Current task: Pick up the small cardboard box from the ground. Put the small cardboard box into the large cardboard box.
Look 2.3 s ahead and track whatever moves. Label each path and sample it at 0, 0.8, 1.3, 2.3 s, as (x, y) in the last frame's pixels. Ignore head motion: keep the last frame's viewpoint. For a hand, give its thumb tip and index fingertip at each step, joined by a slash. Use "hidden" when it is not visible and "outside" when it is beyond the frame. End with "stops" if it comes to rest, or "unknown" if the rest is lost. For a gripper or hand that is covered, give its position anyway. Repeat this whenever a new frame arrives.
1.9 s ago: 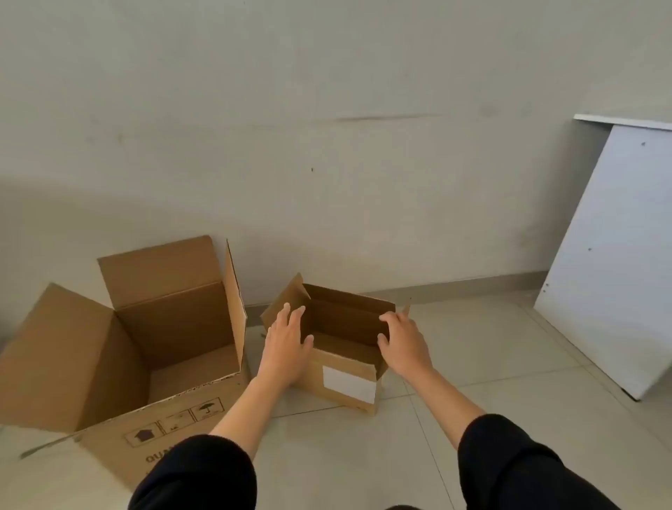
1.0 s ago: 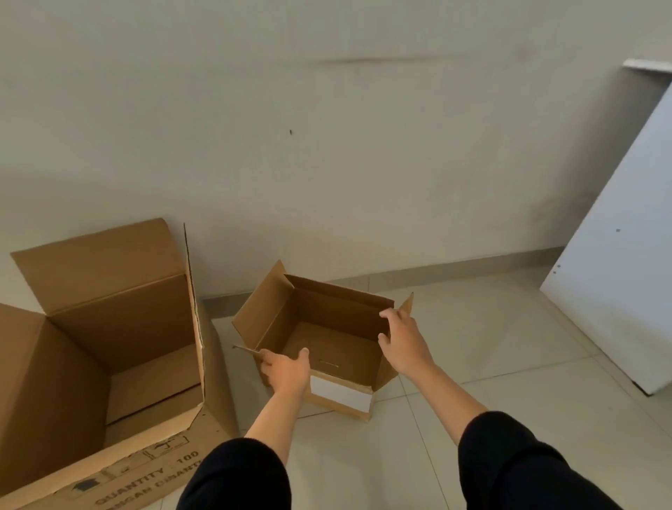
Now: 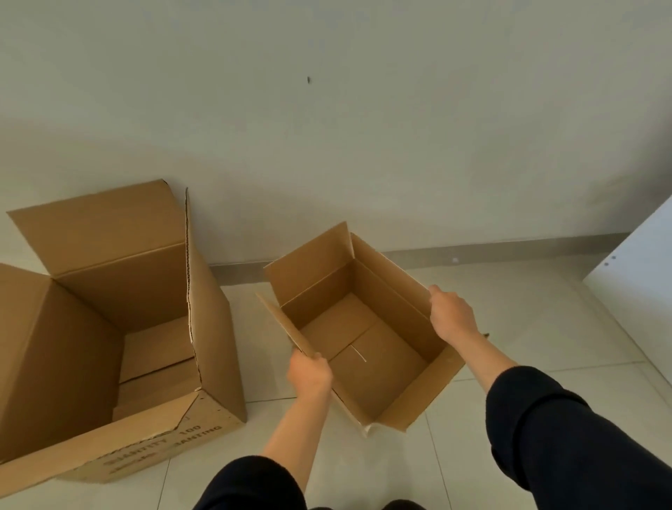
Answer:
small cardboard box with white label: (362, 334) (279, 192) outside (111, 322)
left hand: (315, 356)/(309, 351) (96, 222)/(55, 172) outside outside
right hand: (436, 302)/(431, 293) (485, 166)/(469, 184) (146, 64)/(128, 77) (148, 335)/(158, 318)

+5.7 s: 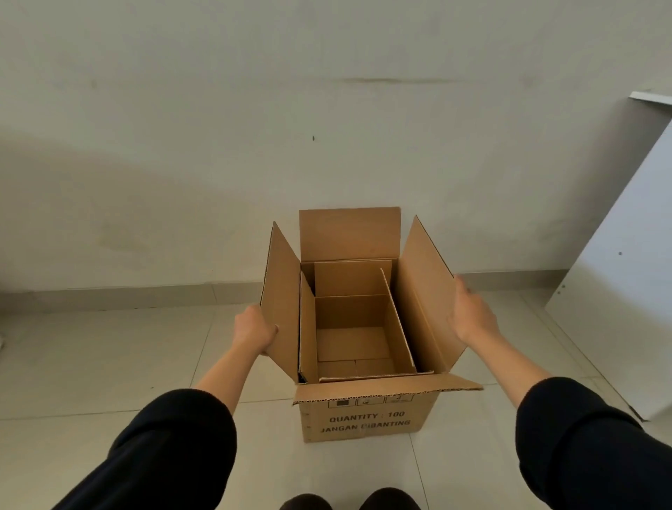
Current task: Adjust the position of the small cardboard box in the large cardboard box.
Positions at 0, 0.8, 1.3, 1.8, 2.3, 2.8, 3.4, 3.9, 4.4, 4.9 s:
small cardboard box with white label: (353, 326) (406, 302) (487, 280) (507, 235) (503, 217) (603, 236) outside outside outside outside
large printed cardboard box: (359, 331) (404, 319) (460, 297) (475, 270) (473, 264) (535, 273) (622, 301) (629, 303) (616, 279) (640, 279)
left hand: (275, 324)/(268, 318) (331, 306)/(320, 304) (391, 289)/(380, 287) (410, 279)/(397, 278) (413, 280)/(399, 276) (476, 289)/(460, 283) (546, 300)/(527, 295) (551, 304)/(543, 311) (548, 285)/(541, 292) (572, 285)/(535, 260)
right hand: (455, 298)/(462, 273) (514, 320)/(513, 315) (565, 298)/(563, 296) (578, 290)/(575, 292) (566, 281)/(567, 279) (625, 277)/(616, 280) outside outside outside outside

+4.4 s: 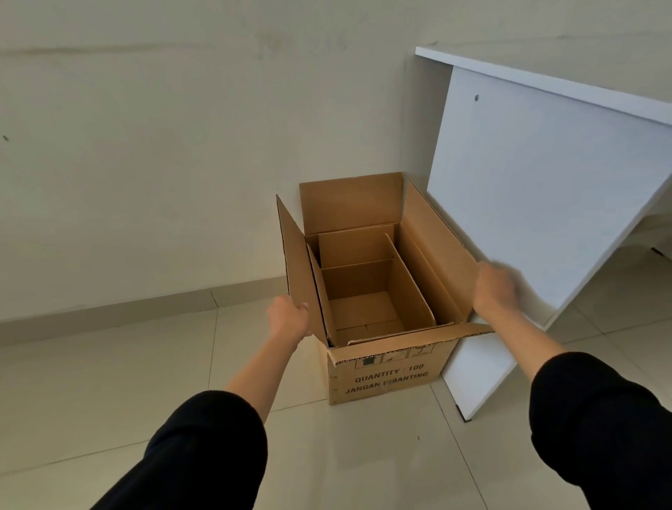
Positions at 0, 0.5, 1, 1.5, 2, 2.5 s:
left hand: (302, 304)/(300, 311) (316, 305)/(276, 277) (305, 300)/(306, 314) (310, 294)/(309, 309) (332, 285)/(328, 307) (342, 277)/(329, 308)
right hand: (495, 283)/(485, 278) (432, 318)/(445, 285) (417, 358)/(410, 334) (416, 295)/(410, 298) (418, 301)/(411, 303) (414, 302)/(413, 302)

